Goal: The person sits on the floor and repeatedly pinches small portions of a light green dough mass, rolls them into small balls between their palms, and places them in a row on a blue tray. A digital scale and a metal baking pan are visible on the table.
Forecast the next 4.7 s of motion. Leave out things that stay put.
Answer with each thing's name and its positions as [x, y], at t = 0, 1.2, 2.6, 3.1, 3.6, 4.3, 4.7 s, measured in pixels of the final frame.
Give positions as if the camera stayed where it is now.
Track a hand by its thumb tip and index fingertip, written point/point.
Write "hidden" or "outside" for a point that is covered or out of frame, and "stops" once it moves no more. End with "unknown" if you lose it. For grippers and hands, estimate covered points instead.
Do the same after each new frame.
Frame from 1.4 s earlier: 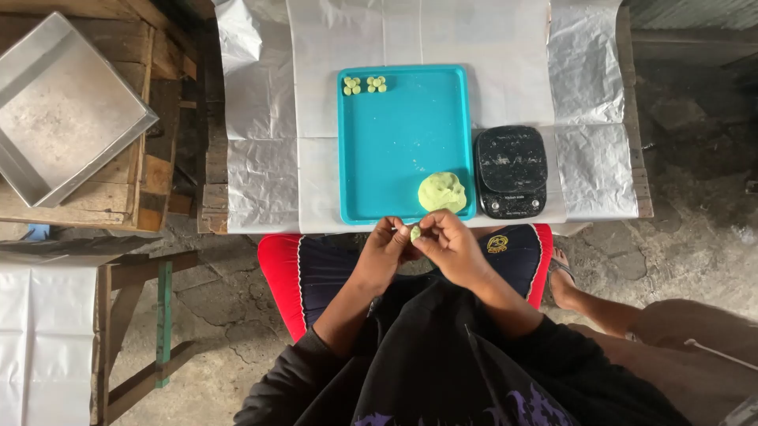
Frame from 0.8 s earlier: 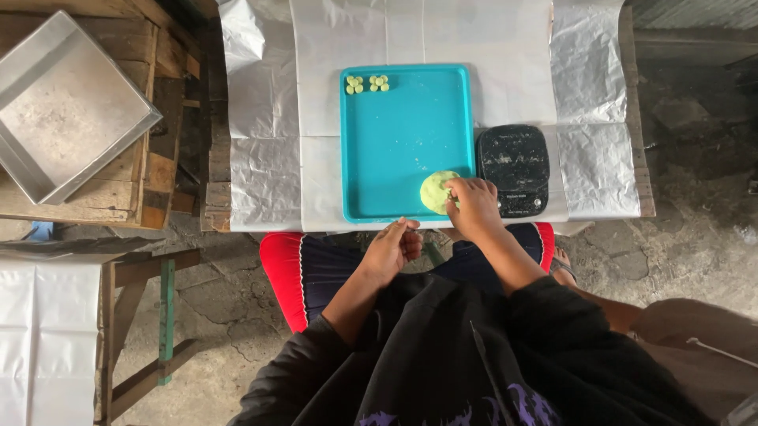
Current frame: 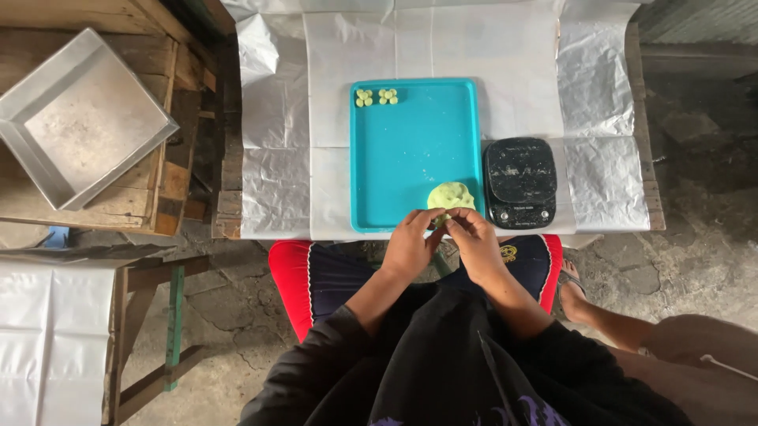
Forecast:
small green dough ball: [441, 220] [430, 234] hidden hidden hidden hidden hidden
left hand: [442, 229]/[443, 208] [422, 210]/[432, 211] [382, 219]/[412, 193] [363, 240]/[394, 196] [382, 277]/[405, 195] [371, 195]/[458, 175] [397, 210]/[438, 190]
right hand: [444, 221]/[444, 214] [439, 239]/[445, 230] [410, 264]/[420, 191] [366, 307]/[386, 220] [391, 267]/[417, 194] [416, 269]/[427, 177] [369, 294]/[371, 216]

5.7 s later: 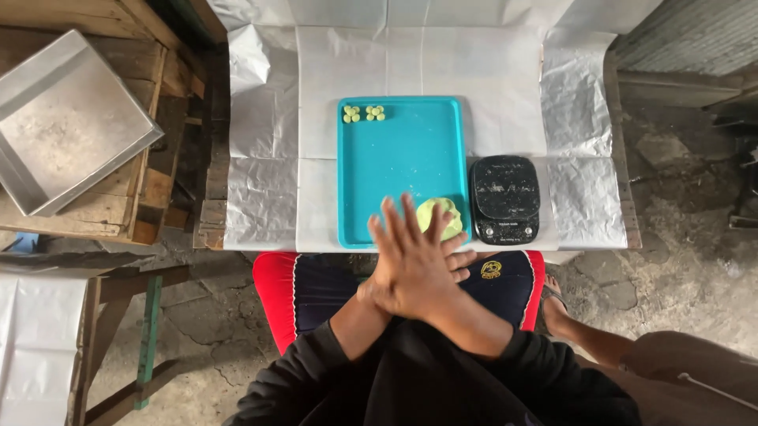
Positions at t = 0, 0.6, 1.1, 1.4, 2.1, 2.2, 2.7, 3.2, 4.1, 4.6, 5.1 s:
small green dough ball: hidden [400, 249] [393, 229] [400, 130] [392, 110] stops
left hand: [374, 202]/[431, 187] [357, 203]/[429, 190] [354, 187]/[415, 181] [411, 256]/[405, 234] [406, 269]/[403, 253] [405, 269]/[402, 253] [404, 266]/[402, 250] [402, 262]/[403, 247] [403, 263]/[403, 248] [402, 263]/[402, 247] [410, 246]/[411, 240]
right hand: [358, 289]/[370, 216] [425, 214]/[433, 151] [392, 238]/[393, 223] [400, 136]/[401, 128] [392, 116]/[396, 107] [392, 117]/[395, 114] [404, 123]/[406, 119] [440, 228]/[440, 214] [448, 216]/[446, 210] [507, 197]/[514, 185] [409, 275]/[404, 232]

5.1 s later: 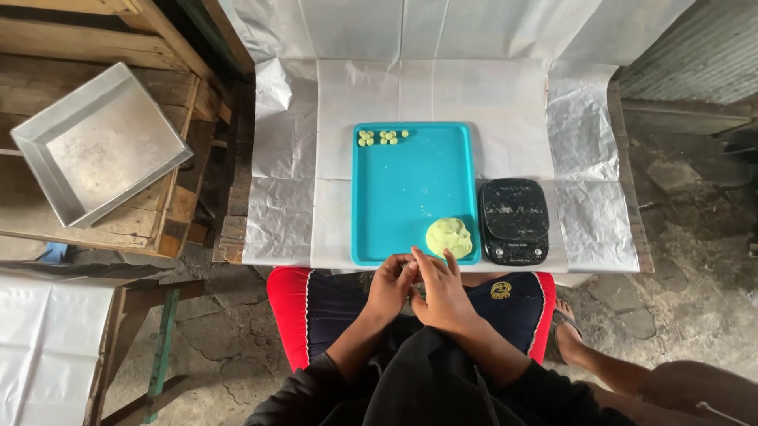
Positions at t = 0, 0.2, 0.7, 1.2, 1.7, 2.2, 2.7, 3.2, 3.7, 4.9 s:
large light green dough lump: [449, 238] [449, 238] [445, 238] [436, 249] [439, 244] [447, 241] stops
small green dough ball: hidden hidden hidden hidden [460, 241] [474, 218] [421, 265] hidden hidden hidden
left hand: [417, 263]/[419, 258] [404, 261]/[408, 250] [402, 272]/[407, 267] [401, 267]/[410, 257] [399, 261]/[404, 255] [406, 258]/[409, 252] [426, 263]/[434, 253] [386, 252]/[416, 227] [354, 270]/[397, 230] [374, 329]/[386, 258]
right hand: [416, 292]/[412, 249] [429, 273]/[432, 237] [458, 251]/[456, 237] [457, 249]/[452, 243] [462, 245]/[460, 234] [470, 228]/[472, 215] [424, 267]/[434, 257] [393, 294]/[403, 235] [366, 375]/[388, 260] [365, 376]/[369, 286]

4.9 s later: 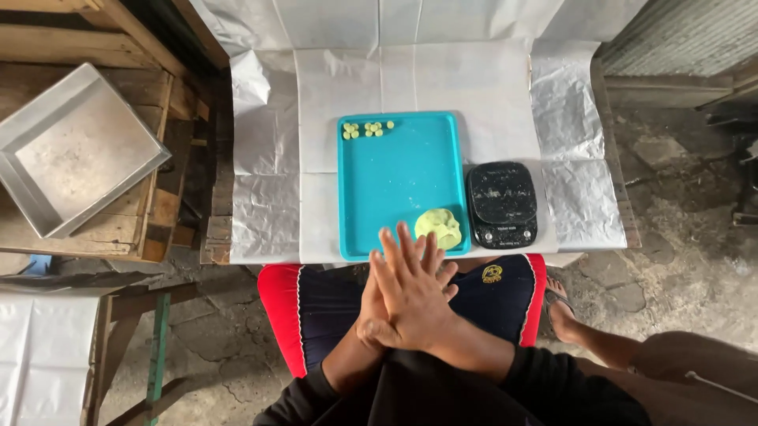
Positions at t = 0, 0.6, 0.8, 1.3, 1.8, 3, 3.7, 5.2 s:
small green dough ball: hidden hidden hidden hidden hidden [377, 236] [387, 124] [393, 132]
left hand: [365, 323]/[372, 251] [363, 261]/[399, 209] [361, 293]/[383, 219] [348, 246]/[386, 216] [344, 249]/[384, 218] [343, 205]/[405, 192] [378, 264]/[386, 268] [448, 248]/[445, 218]
right hand: [358, 371]/[357, 280] [367, 310]/[384, 230] [351, 358]/[357, 267] [367, 276]/[389, 215] [373, 286]/[391, 215] [385, 253]/[383, 239] [390, 137]/[396, 132] [457, 234]/[457, 236]

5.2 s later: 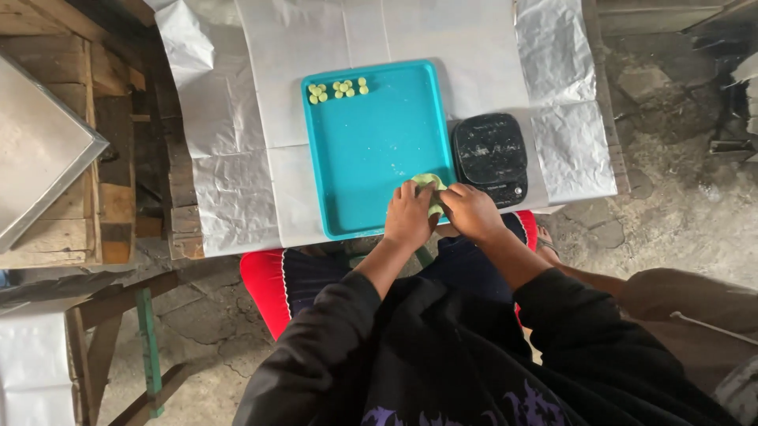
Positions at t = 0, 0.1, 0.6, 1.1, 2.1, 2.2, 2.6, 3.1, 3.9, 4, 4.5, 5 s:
small green dough ball: hidden hidden [470, 181] [466, 187] [410, 216] [404, 219] [376, 234] hidden hidden hidden hidden hidden
left hand: [437, 215]/[432, 184] [437, 212]/[436, 189] [436, 213]/[430, 180] [430, 211]/[429, 184] [390, 224]/[404, 225] [389, 223]/[398, 224] [366, 225]/[376, 223] [353, 235]/[389, 214] [319, 264]/[348, 198] [354, 256]/[372, 214] [351, 306]/[349, 219] [327, 245]/[371, 199]
right hand: [445, 200]/[445, 202] [446, 205]/[444, 204] [470, 190]/[470, 174] [469, 190]/[465, 182] [398, 241]/[397, 226] [394, 241]/[389, 219] [438, 210]/[447, 188] [365, 248]/[367, 190] [375, 321]/[385, 226] [372, 298]/[389, 207] [352, 328]/[361, 235] [356, 278]/[376, 193]

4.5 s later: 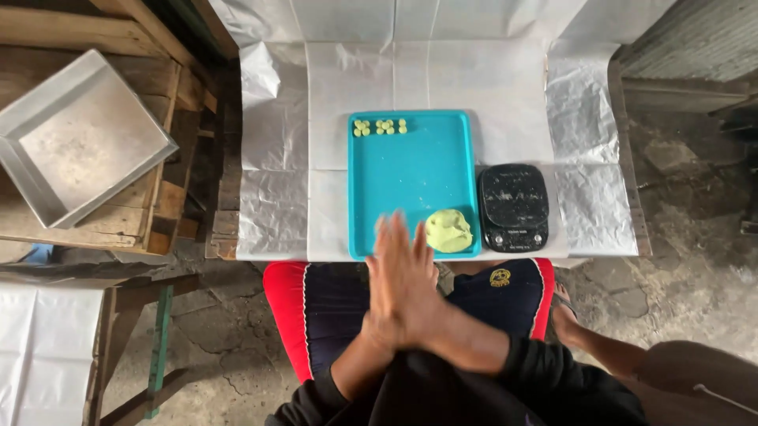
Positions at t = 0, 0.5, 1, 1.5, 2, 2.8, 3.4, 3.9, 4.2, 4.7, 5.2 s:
small green dough ball: hidden hidden hidden hidden hidden [402, 244] [408, 170] [410, 127] stops
left hand: [369, 309]/[377, 231] [353, 254]/[398, 219] [364, 319]/[364, 242] [352, 235]/[407, 211] [361, 230]/[415, 211] [358, 200]/[435, 182] [374, 208]/[406, 211] [388, 264]/[405, 273] stops
right hand: [366, 333]/[385, 248] [378, 282]/[405, 209] [370, 319]/[384, 240] [359, 329]/[359, 251] [358, 323]/[370, 244] [449, 203]/[450, 166] [409, 176]/[408, 166] [411, 132]/[410, 122] stops

